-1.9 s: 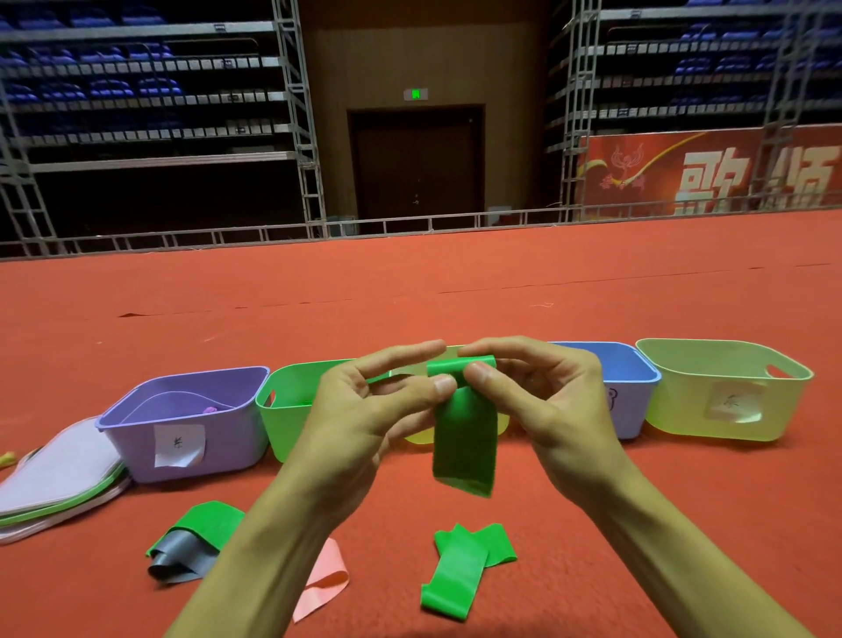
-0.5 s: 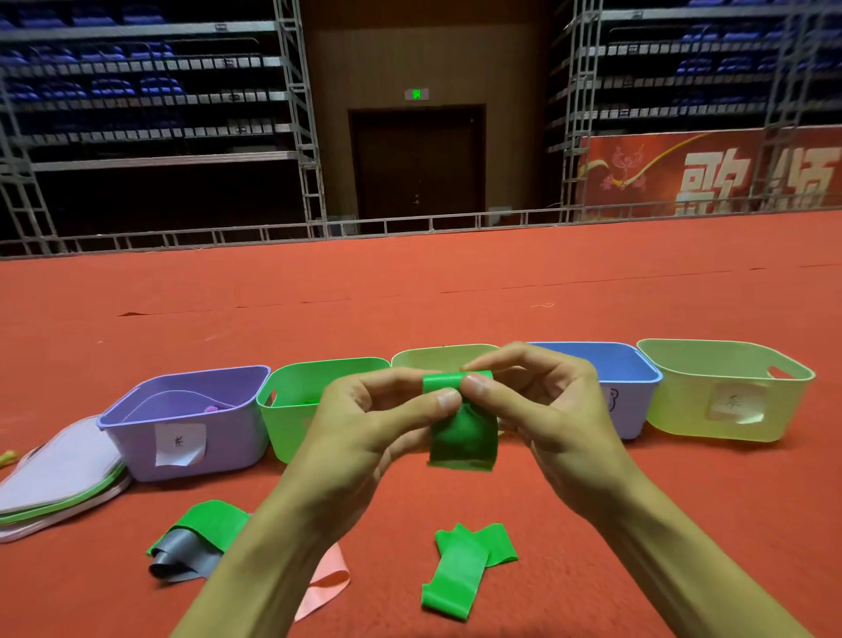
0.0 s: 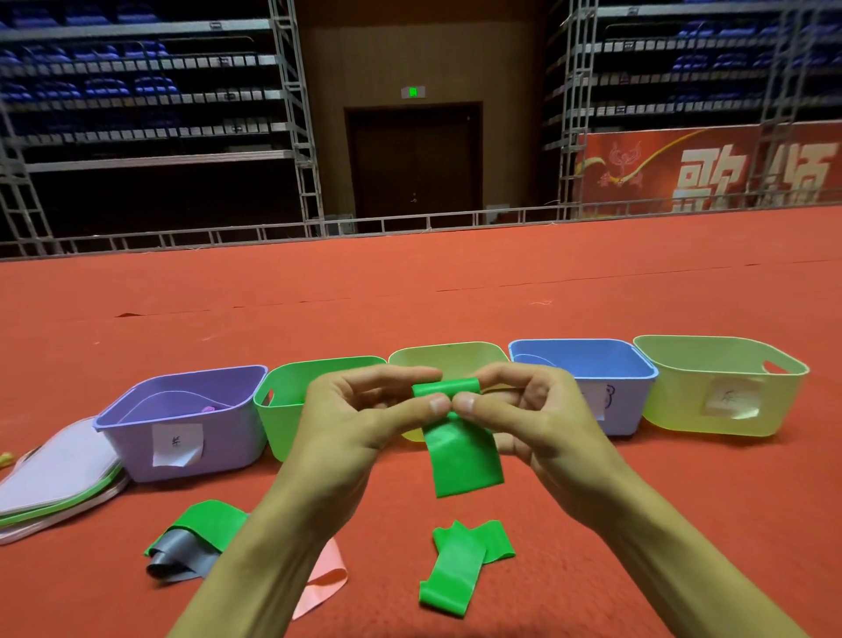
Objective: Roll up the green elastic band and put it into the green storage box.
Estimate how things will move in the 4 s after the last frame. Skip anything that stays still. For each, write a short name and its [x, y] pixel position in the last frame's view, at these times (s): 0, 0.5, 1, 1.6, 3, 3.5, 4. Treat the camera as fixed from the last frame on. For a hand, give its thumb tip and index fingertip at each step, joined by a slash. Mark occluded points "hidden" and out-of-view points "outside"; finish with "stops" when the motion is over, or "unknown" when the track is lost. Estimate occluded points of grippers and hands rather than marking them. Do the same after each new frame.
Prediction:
green elastic band: [459, 438] [448, 428] [456, 426] [452, 410] [359, 428] [328, 388] [330, 400]
left hand: [449, 414]/[442, 381] [437, 392]/[446, 389] [443, 407]/[448, 383] [441, 417]/[447, 398] [351, 470]/[338, 434] [360, 472]/[342, 476] [355, 472]/[332, 488]
right hand: [455, 403]/[454, 397] [457, 405]/[461, 384] [463, 400]/[458, 382] [462, 400]/[455, 371] [367, 435]/[374, 418] [317, 387]/[336, 377] [320, 407]/[326, 380]

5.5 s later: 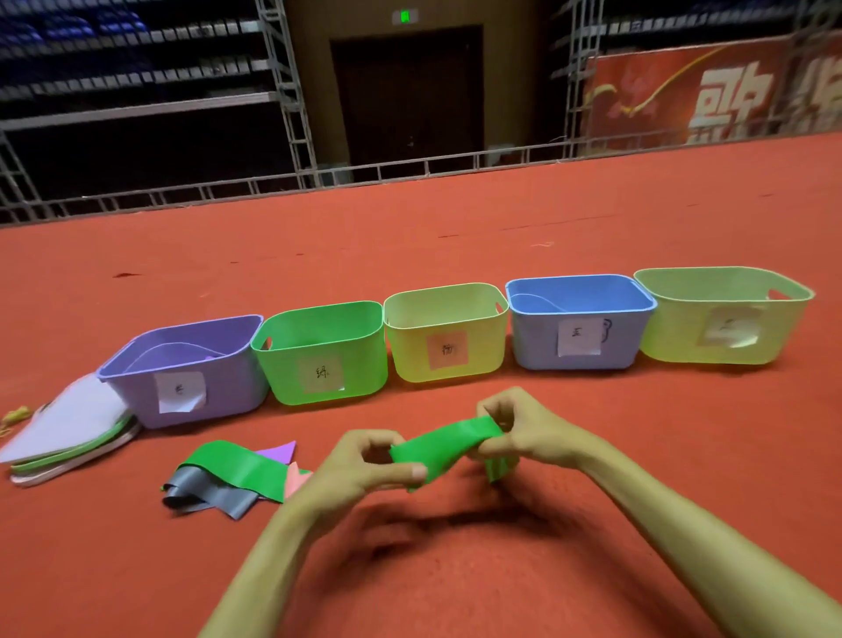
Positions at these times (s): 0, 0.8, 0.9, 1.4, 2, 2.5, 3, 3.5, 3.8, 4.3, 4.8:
green elastic band: [453, 443] [436, 348] [436, 345] [369, 396] [417, 362] [425, 387] [423, 358] [416, 366] [414, 373] [420, 346] [443, 354]
left hand: [429, 481]/[416, 472] [314, 366]/[311, 331] [296, 354]/[302, 320] [415, 290]/[409, 278] [386, 250]/[397, 234] [389, 242]/[402, 242] [400, 251]/[399, 236] [405, 232]/[418, 242] [408, 249]/[410, 238] [404, 248]/[412, 242] [412, 264]/[416, 248]
right hand: [475, 464]/[488, 447] [551, 358]/[565, 355] [565, 367]/[577, 364] [401, 291]/[391, 281] [420, 249]/[404, 227] [432, 240]/[411, 239] [426, 246]/[421, 248] [427, 246]/[421, 234] [428, 241]/[422, 229] [422, 252]/[420, 234] [427, 252]/[421, 248]

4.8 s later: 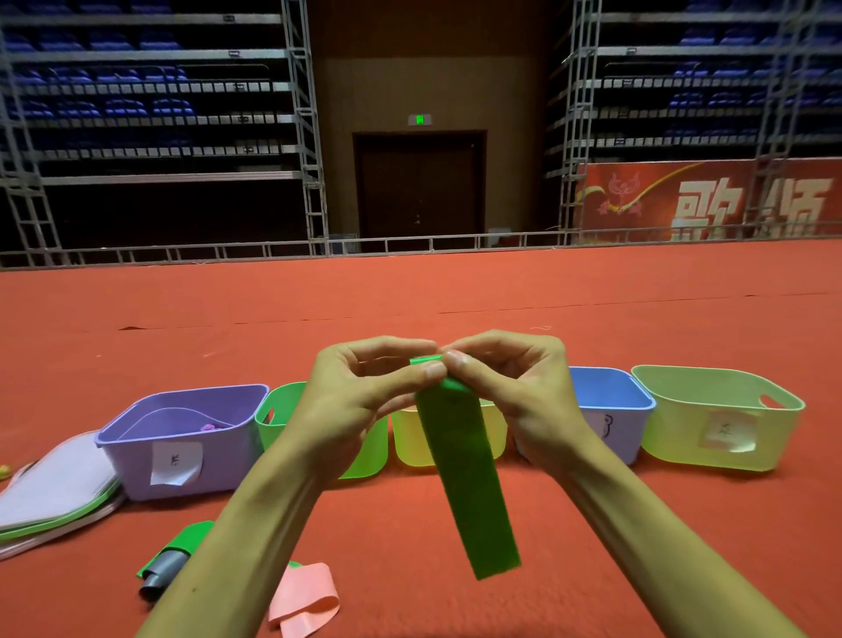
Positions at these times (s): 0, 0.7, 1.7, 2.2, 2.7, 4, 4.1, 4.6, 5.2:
green elastic band: [464, 463] [458, 477] [459, 452] [450, 454] [428, 457] [442, 449] [441, 440] [432, 435] [436, 432]
left hand: [439, 374]/[440, 355] [438, 386]/[435, 363] [443, 385]/[445, 376] [438, 391]/[437, 368] [432, 375]/[439, 364] [428, 373]/[436, 372] [425, 376]/[433, 368] [436, 376]/[438, 366] [423, 375]/[432, 375]
right hand: [450, 361]/[445, 356] [448, 368]/[446, 370] [454, 371]/[449, 365] [445, 372]/[447, 378] [453, 372]/[451, 363] [446, 375]/[449, 360] [447, 365]/[450, 369] [451, 376]/[451, 361] [450, 378]/[448, 362]

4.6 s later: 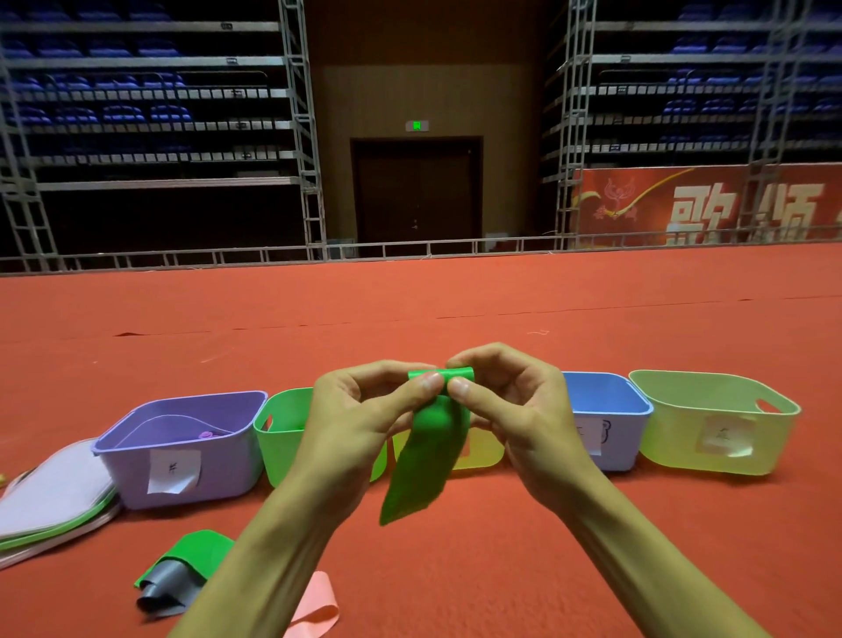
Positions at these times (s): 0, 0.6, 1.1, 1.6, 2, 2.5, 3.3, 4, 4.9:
green elastic band: [432, 445] [436, 441] [441, 430] [455, 441] [436, 437] [439, 432] [431, 420] [416, 414] [309, 456]
left hand: [436, 385]/[437, 375] [423, 385]/[431, 384] [437, 385]/[439, 390] [435, 400]/[441, 382] [428, 398]/[434, 392] [432, 390]/[435, 398] [418, 398]/[432, 398] [404, 429]/[409, 418] [307, 468]/[303, 446]
right hand: [450, 385]/[450, 370] [449, 387]/[447, 372] [446, 384]/[445, 382] [456, 386]/[446, 382] [440, 395]/[438, 385] [449, 398]/[441, 388] [444, 403]/[440, 387] [422, 427]/[423, 401] [316, 467]/[321, 452]

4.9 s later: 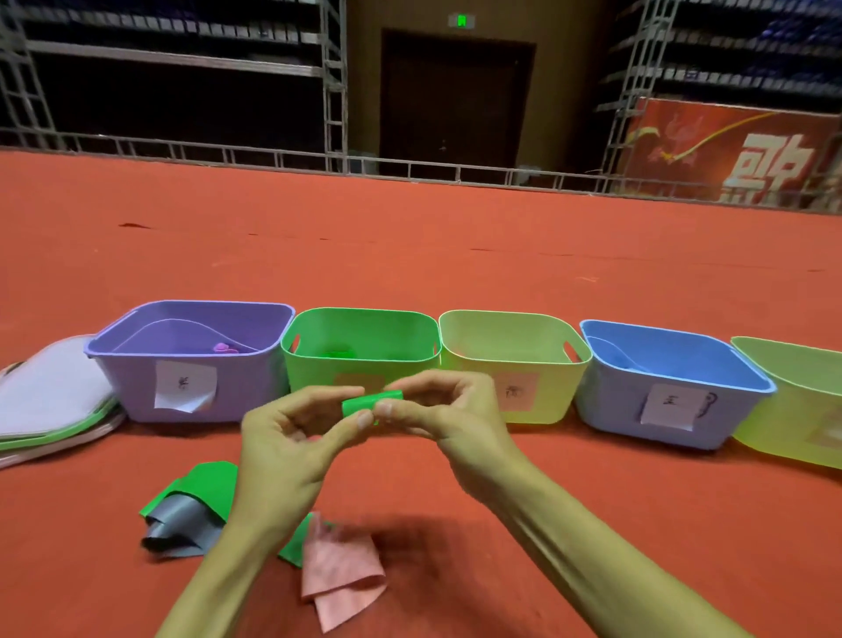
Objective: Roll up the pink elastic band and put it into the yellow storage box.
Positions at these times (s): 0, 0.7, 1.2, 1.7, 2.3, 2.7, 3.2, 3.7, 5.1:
green elastic band: [372, 401] [372, 352] [362, 354] hidden hidden hidden hidden hidden hidden
pink elastic band: [341, 571] [341, 571] [341, 571] [348, 568] [398, 572] [556, 556] [536, 539] [581, 502] [590, 504]
left hand: [371, 418]/[362, 387] [319, 437]/[303, 446] [295, 423]/[280, 442] [142, 513]/[120, 502] [367, 558]/[364, 505] [577, 547]/[531, 489] [632, 506]/[605, 422] [690, 409]/[625, 382] [666, 320]/[664, 348]
right hand: [378, 415]/[388, 397] [360, 353]/[380, 332] [353, 347]/[381, 330] [294, 520]/[342, 511] [398, 565]/[395, 544] [560, 507]/[580, 501] [644, 413]/[660, 420] [680, 362]/[666, 374] [717, 341]/[670, 336]

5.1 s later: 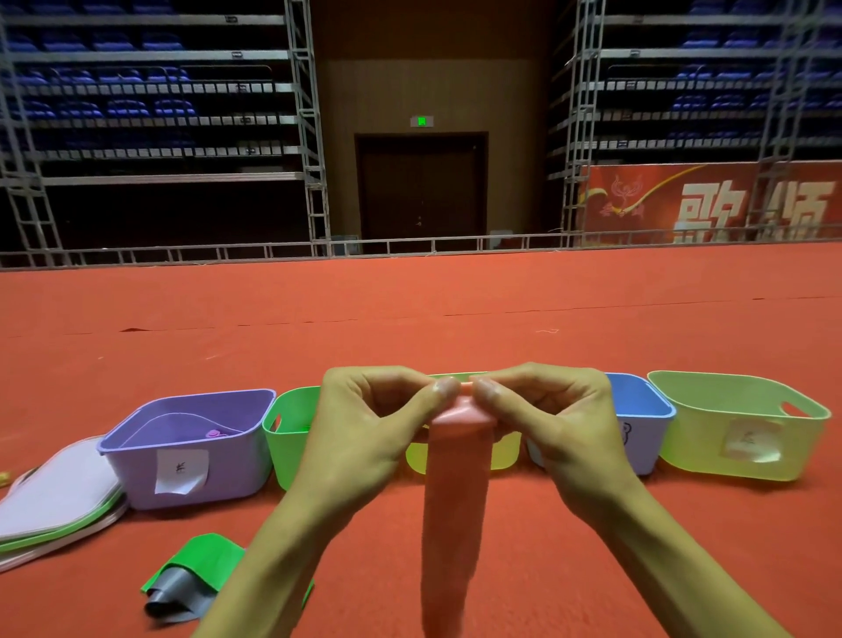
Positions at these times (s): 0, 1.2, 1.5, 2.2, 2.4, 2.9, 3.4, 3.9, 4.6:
pink elastic band: [455, 506] [469, 521] [469, 519] [478, 524] [483, 527] [472, 507] [471, 529] [485, 491] [483, 512]
left hand: [453, 382]/[460, 397] [452, 395]/[458, 393] [461, 399]/[466, 398] [465, 408]/[467, 393] [467, 404]/[471, 405] [467, 414]/[466, 408] [474, 408]/[472, 409] [476, 422]/[471, 413] [463, 429]/[458, 415]
right hand: [482, 390]/[468, 389] [479, 395]/[472, 383] [477, 399]/[476, 390] [479, 400]/[479, 401] [482, 407]/[483, 399] [477, 401]/[476, 412] [476, 418]/[481, 406] [482, 414]/[483, 416] [476, 419]/[476, 424]

